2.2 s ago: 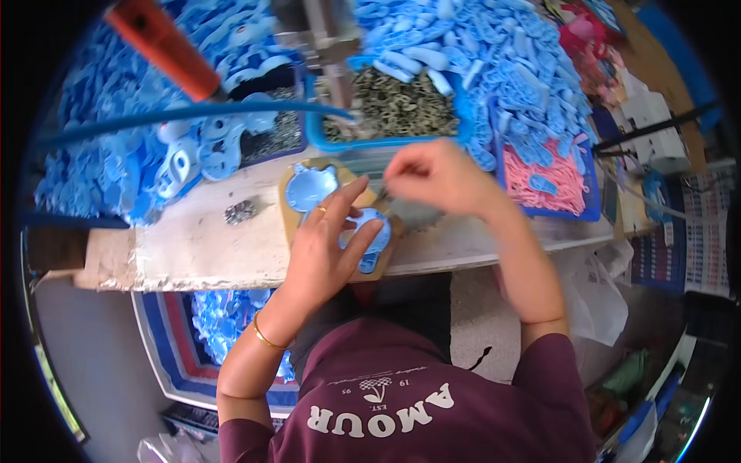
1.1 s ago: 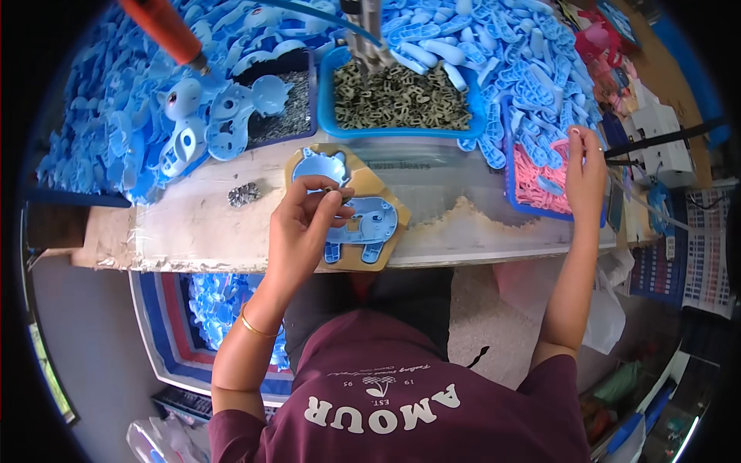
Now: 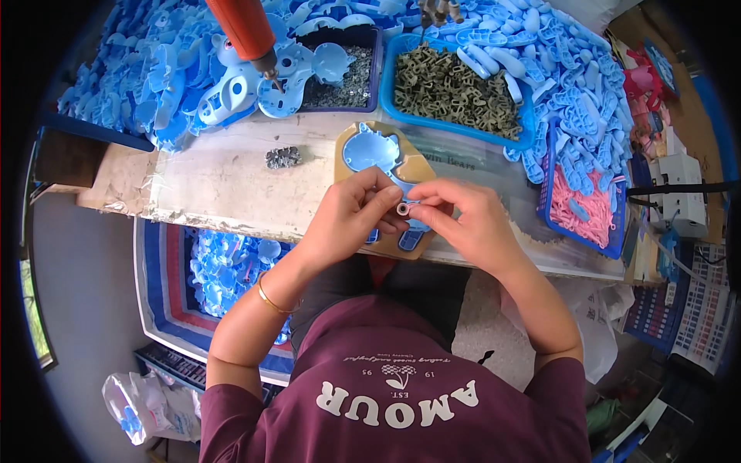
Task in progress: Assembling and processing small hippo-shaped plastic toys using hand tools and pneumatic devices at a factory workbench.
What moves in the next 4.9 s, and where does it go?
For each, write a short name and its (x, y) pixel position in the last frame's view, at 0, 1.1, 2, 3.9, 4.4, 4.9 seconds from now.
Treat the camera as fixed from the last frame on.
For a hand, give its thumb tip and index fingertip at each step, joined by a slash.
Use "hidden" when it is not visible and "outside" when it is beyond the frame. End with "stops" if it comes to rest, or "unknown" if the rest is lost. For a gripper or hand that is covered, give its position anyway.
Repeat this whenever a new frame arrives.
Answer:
orange electric screwdriver: (245, 25) (245, 25) (245, 25) (436, 11) (476, 39) (511, 54)
pink plastic lever: (411, 207) (379, 201) (394, 200) (416, 206) stops
olive plastic clip: (399, 199) (371, 196) hidden (372, 197) stops
left hand: (396, 190)/(397, 201) (353, 209)/(361, 195) (364, 225)/(372, 206) (366, 110)/(364, 102) (404, 190)/(399, 178) (411, 206)/(415, 196)
right hand: (417, 209)/(418, 193) (386, 207)/(390, 204) (416, 208)/(421, 205) (374, 52)/(381, 7) (385, 80)/(376, 50) (415, 96)/(395, 63)

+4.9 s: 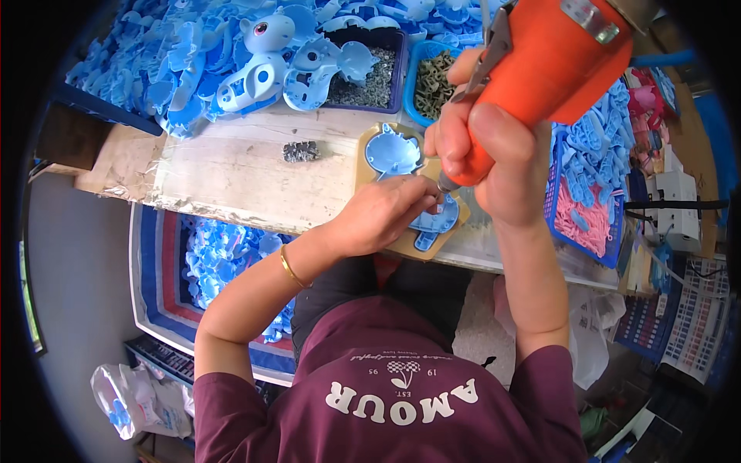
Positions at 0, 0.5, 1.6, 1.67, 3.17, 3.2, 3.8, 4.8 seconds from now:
orange electric screwdriver: (544, 75) (550, 101) (519, 118) (516, 120) hidden hidden (321, 21) (321, 21)
black and silver pneumatic screwdriver: (493, 57) (493, 57) (493, 57) (493, 57) (483, 84) (478, 88) (477, 98) (507, 15)
left hand: (430, 206)/(433, 198) (437, 226)/(445, 219) (416, 232)/(429, 212) (416, 231)/(429, 212) (426, 253)/(424, 210) (425, 254)/(424, 211) (422, 250)/(422, 212) (255, 267)/(251, 228)
right hand: (467, 104)/(443, 70) (479, 135)/(453, 98) (458, 151)/(448, 134) (457, 152)/(449, 145) (507, 3)/outside (483, 5)/outside (476, 4)/outside (545, 99)/(542, 93)

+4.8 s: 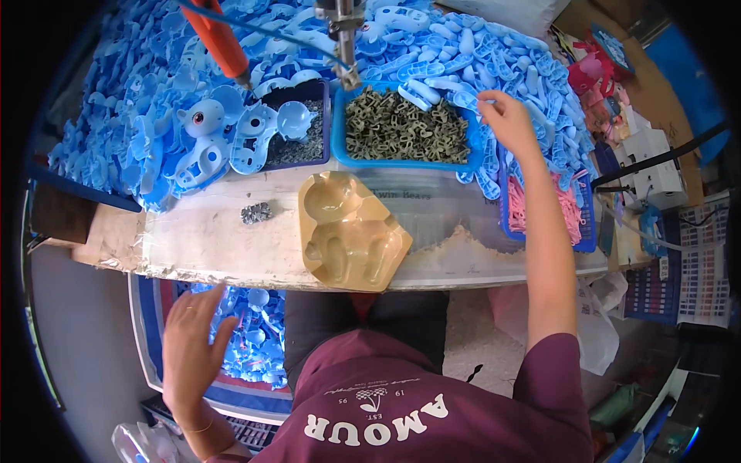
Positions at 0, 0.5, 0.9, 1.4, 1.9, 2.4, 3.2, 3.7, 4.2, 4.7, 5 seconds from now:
blue toy body shell: (264, 131) (264, 131) (264, 131) (264, 131) (261, 133) (333, 203) (351, 229) (352, 227) (346, 224) stops
olive plastic clip: hidden hidden hidden hidden hidden hidden hidden hidden hidden (390, 220) (366, 238)
blue toy leg: (482, 106) (394, 209) (338, 236) (329, 247) (319, 271) stops
blue toy leg: hidden hidden hidden (383, 255) (375, 267) (374, 275) stops
left hand: (230, 320)/(221, 288) (392, 258)/(404, 223) (347, 274)/(350, 247) (343, 282)/(348, 257) (251, 188)/(258, 164) (356, 273)/(355, 254) (360, 269)/(350, 225) (372, 264)/(364, 224) (370, 265)/(363, 224) (388, 235)/(391, 206) (360, 244)/(365, 228)
right hand: (477, 104)/(475, 98) (412, 234)/(402, 222) (521, 116)/(532, 116) (406, 264)/(394, 260) (374, 262)/(369, 248) (354, 217)/(353, 203) (390, 269)/(383, 223) (397, 247)/(389, 218) (404, 125)/(404, 123) (393, 219)/(392, 223) (537, 199)/(535, 194)

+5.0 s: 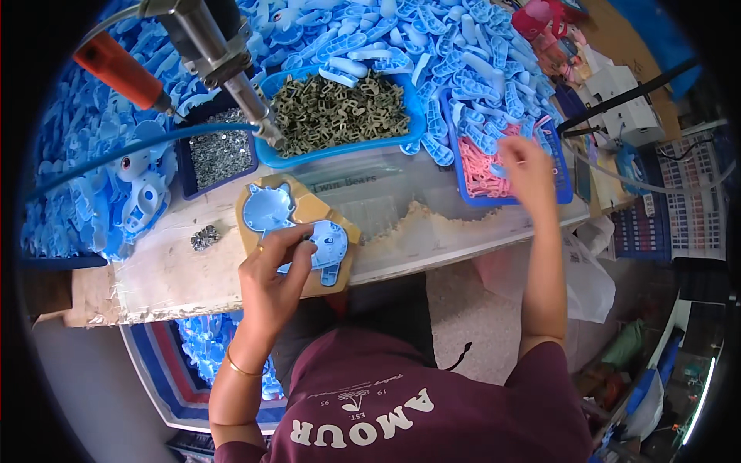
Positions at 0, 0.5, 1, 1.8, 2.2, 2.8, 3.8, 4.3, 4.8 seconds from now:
orange electric screwdriver: (119, 72) (119, 72) (119, 72) (119, 72) (119, 72) hidden (117, 149) (183, 87) (218, 59)
pink plastic lever: hidden hidden (369, 211) (326, 253) (299, 255) hidden (282, 259) stops
olive plastic clip: (310, 240) (318, 242) (327, 237) (314, 253) (291, 247) hidden (284, 247) stops
left hand: (306, 248)/(308, 230) (305, 240)/(307, 226) (312, 229)/(315, 231) (308, 242)/(311, 251) (272, 233)/(282, 231) (289, 266)/(283, 250) (274, 252)/(267, 239) (237, 160)/(235, 156) (238, 159)/(238, 158)
right hand: (498, 156)/(495, 151) (537, 143)/(536, 135) (392, 218)/(401, 210) (345, 254)/(331, 244) (313, 256)/(307, 243) (306, 248)/(302, 241) (102, 185)/(109, 113) (150, 150)/(154, 106) (185, 132)/(187, 96)

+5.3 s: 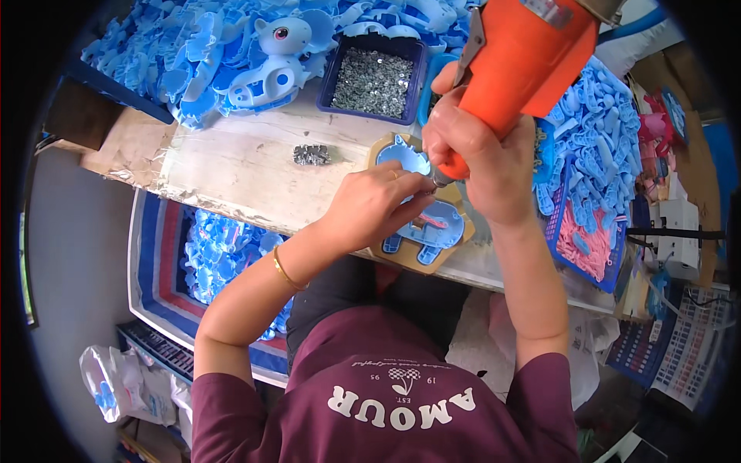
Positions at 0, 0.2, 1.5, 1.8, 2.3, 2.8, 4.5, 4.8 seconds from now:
orange electric screwdriver: (521, 64) (529, 72) (529, 149) (515, 136) (309, 3) stops
black and silver pneumatic screwdriver: (511, 48) (511, 48) (511, 48) (511, 48) (511, 48) (516, 87) (490, 15) (490, 15)
blue toy leg: hidden hidden hidden hidden hidden hidden (530, 201) (483, 210)
left hand: (426, 201)/(423, 191) (428, 206)/(425, 194) (425, 242)/(424, 226) (422, 242)/(424, 225) (405, 246)/(420, 219) (411, 247)/(420, 217) (304, 271)/(306, 236) (421, 263)/(431, 231)
right hand: (437, 110)/(432, 83) (443, 115)/(438, 86) (457, 180)/(462, 158) (452, 176)/(456, 143) (610, 102)/(601, 58) outside (537, 205)/(544, 205) (503, 225)/(505, 219)

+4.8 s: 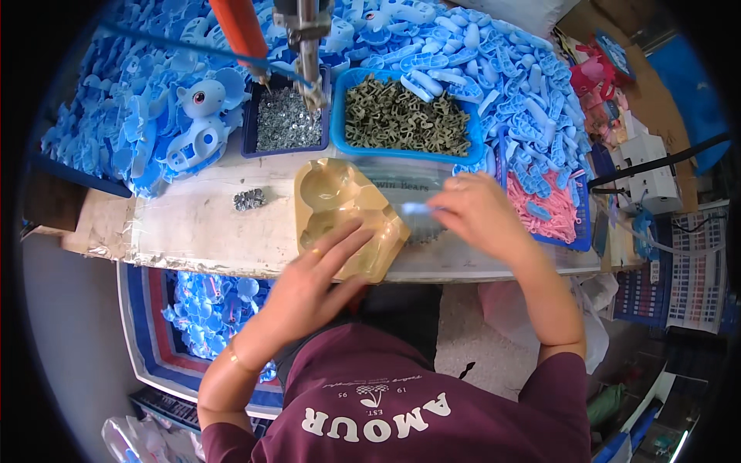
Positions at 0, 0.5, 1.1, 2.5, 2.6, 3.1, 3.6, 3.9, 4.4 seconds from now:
blue toy body shell: (201, 127) (201, 127) (201, 127) (285, 227) (300, 219) (340, 219) (348, 213) stops
blue toy leg: (418, 208) (356, 231) (376, 242) (370, 267) stops
blue toy leg: hidden hidden (411, 101) hidden hidden (332, 262) hidden hidden hidden
left hand: (360, 276)/(361, 244) (352, 267)/(357, 241) (369, 281)/(384, 262) (285, 287)/(240, 207) (293, 284)/(242, 205) (354, 263)/(341, 206) (366, 256)/(368, 211) stops
right hand: (443, 217)/(443, 210) (442, 69)/(444, 58) (410, 94)/(408, 85) (341, 268)/(327, 215) (355, 263)/(342, 212) (387, 261)/(379, 209) (388, 259)/(381, 215) (411, 148)/(411, 140) (385, 122)/(396, 125)

